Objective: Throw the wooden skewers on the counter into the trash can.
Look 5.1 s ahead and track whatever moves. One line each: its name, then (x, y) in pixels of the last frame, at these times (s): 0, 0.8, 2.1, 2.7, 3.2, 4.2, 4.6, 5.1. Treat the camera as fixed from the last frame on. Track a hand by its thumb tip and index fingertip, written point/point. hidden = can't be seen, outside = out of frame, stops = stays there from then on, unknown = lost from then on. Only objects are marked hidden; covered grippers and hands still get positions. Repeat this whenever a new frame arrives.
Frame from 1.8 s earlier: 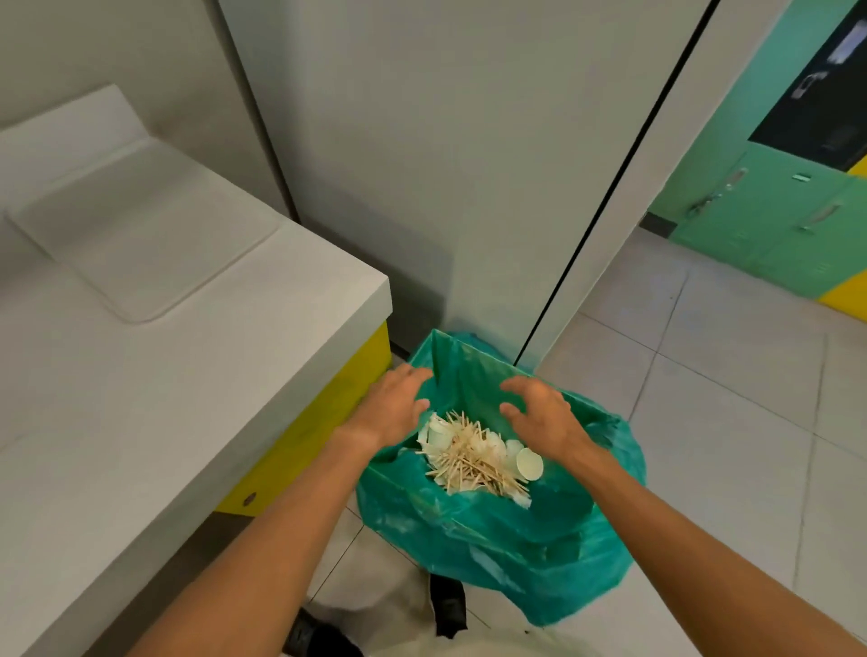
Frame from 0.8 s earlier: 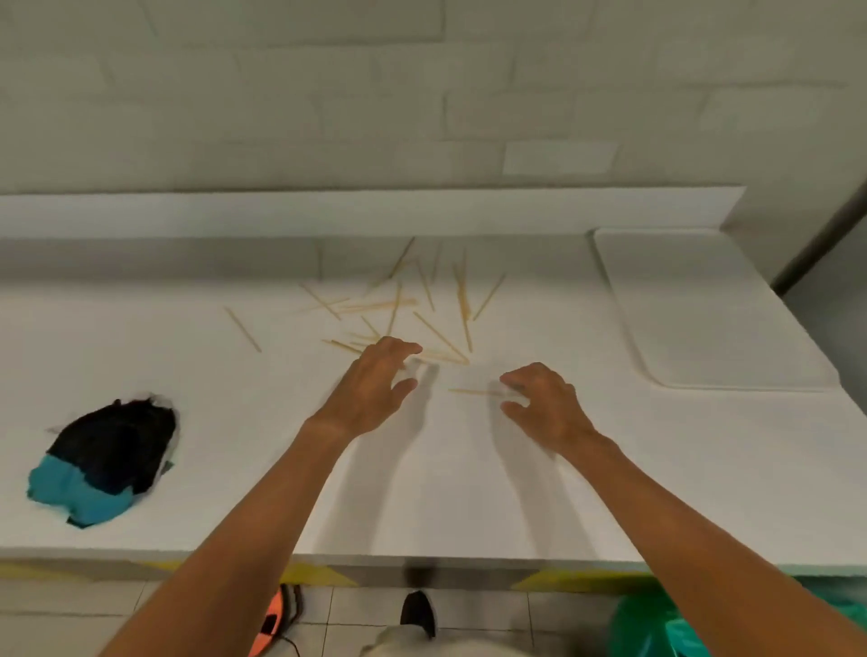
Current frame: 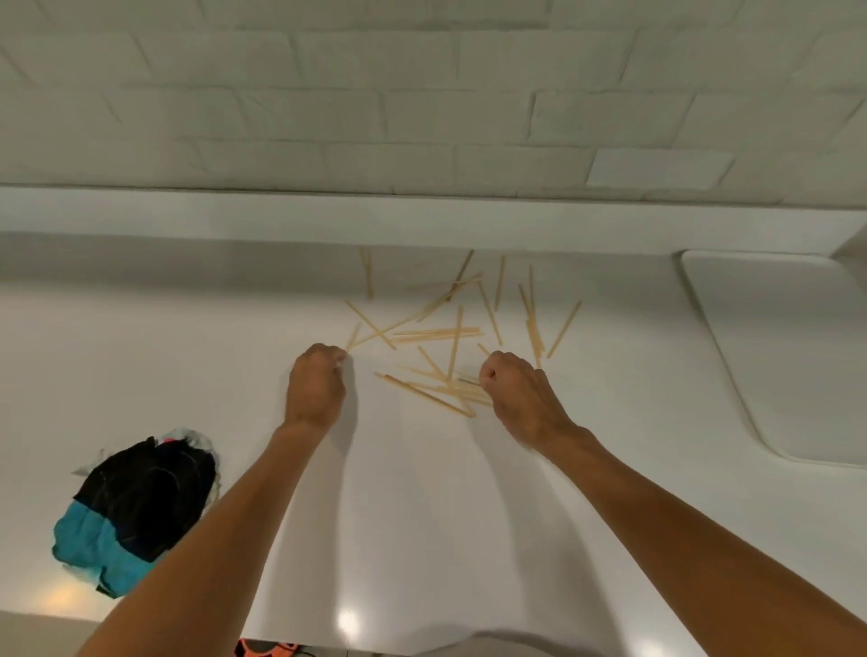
bunch of wooden skewers: (454, 390) (455, 382) (535, 360) (533, 350) (532, 345) (558, 376) outside outside
bunch of wooden skewers: (433, 333) (433, 333) (433, 333) (433, 335) (441, 331) (479, 350) (718, 459) outside
left hand: (325, 370)/(341, 366) (435, 392)/(437, 369) (435, 386)/(458, 374) (411, 342)/(408, 333) (410, 335)/(416, 336) (460, 364)/(460, 378) (707, 477)/(687, 488) outside
right hand: (509, 387)/(490, 389) (491, 386)/(489, 394) (563, 388)/(550, 397) (548, 379)/(536, 394) (550, 372)/(556, 397) (583, 416)/(568, 435) (853, 557)/(818, 563) outside

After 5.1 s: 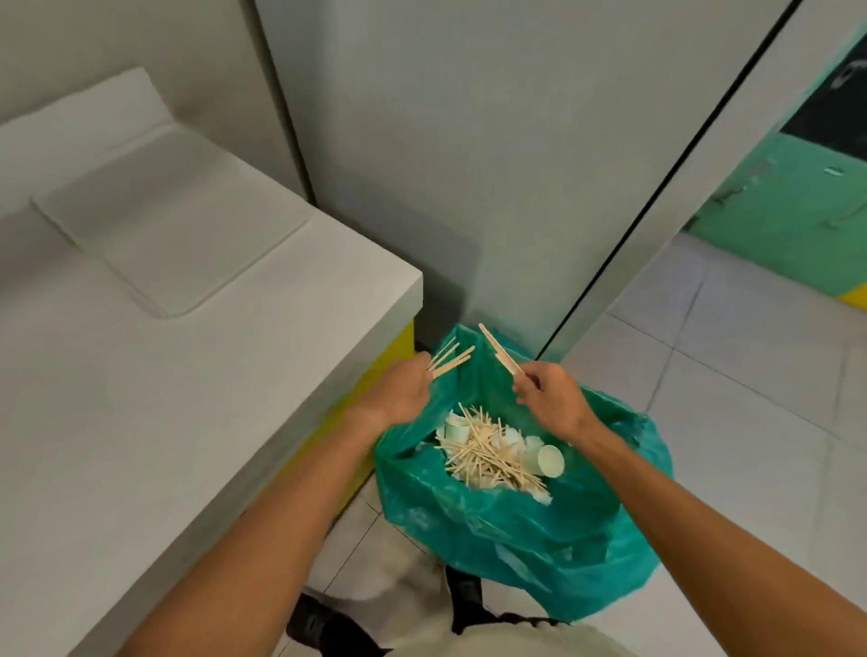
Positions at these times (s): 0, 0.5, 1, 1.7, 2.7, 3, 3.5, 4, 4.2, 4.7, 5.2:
left hand: (429, 373)/(425, 381) (432, 362)/(433, 341) (78, 381)/(69, 347) outside outside outside outside outside outside outside outside
right hand: (521, 378)/(523, 399) (481, 352)/(479, 332) (161, 345)/(147, 321) outside outside outside outside outside outside outside outside

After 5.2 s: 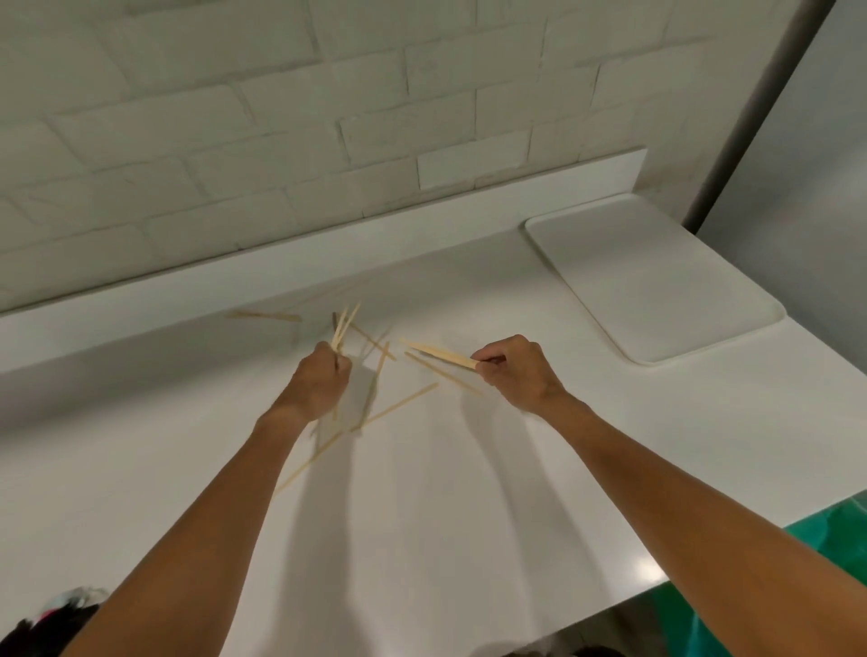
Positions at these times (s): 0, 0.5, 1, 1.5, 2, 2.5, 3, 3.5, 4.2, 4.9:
bunch of wooden skewers: (444, 356) (545, 372) outside hidden hidden hidden hidden hidden hidden hidden
bunch of wooden skewers: (343, 329) (458, 372) (866, 480) hidden hidden hidden hidden hidden hidden hidden
bunch of wooden skewers: hidden hidden hidden hidden (390, 376) (390, 376) (390, 376) (380, 369) (378, 355) (377, 362)
bunch of wooden skewers: (266, 316) (266, 316) (266, 316) (266, 316) (266, 316) (266, 316) (266, 316) (266, 316) (275, 309) (338, 339)
left hand: (341, 355)/(340, 368) (450, 385)/(451, 398) outside/(853, 508) outside (853, 507)/(856, 477) (467, 462)/(460, 429) (284, 464)/(292, 474) (295, 405)/(307, 395) (294, 323)/(290, 304) (313, 348)/(321, 350)
right hand: (490, 363)/(472, 363) (586, 392)/(570, 390) outside outside outside (561, 443)/(549, 409) (425, 402)/(425, 377) (412, 375)/(398, 370) (372, 303)/(366, 277) (376, 367)/(372, 332)

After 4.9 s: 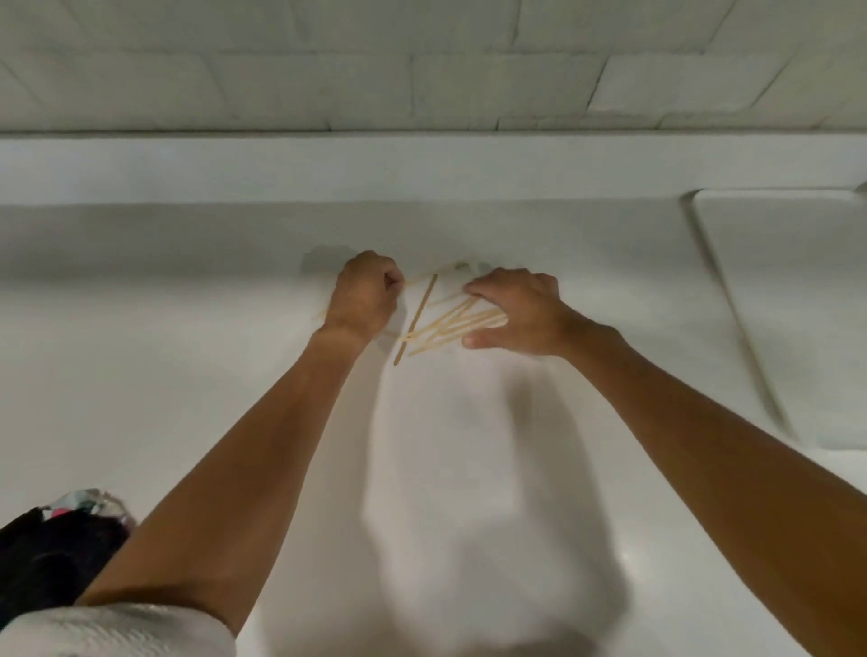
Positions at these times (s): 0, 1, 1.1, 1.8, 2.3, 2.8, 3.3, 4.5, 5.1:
bunch of wooden skewers: (458, 322) (478, 360) (480, 359) (493, 348) (505, 342) (483, 370) (479, 380) (602, 382) (648, 400)
bunch of wooden skewers: (417, 279) (430, 349) (433, 348) (428, 337) (420, 329) (394, 374) (406, 378) (512, 379) (559, 373)
left hand: (389, 285)/(398, 291) (389, 359)/(402, 345) (387, 363)/(405, 348) (382, 367)/(395, 350) (391, 347)/(385, 368) (376, 394)/(372, 404) (360, 419)/(377, 422) (484, 419)/(483, 430) (527, 404)/(512, 417)
right hand: (463, 338)/(465, 287) (540, 363)/(521, 360) (530, 363)/(517, 362) (551, 366)/(540, 363) (559, 355)/(540, 362) (513, 372)/(511, 375) (546, 407)/(525, 390) (635, 403)/(637, 439) (676, 438)/(668, 468)

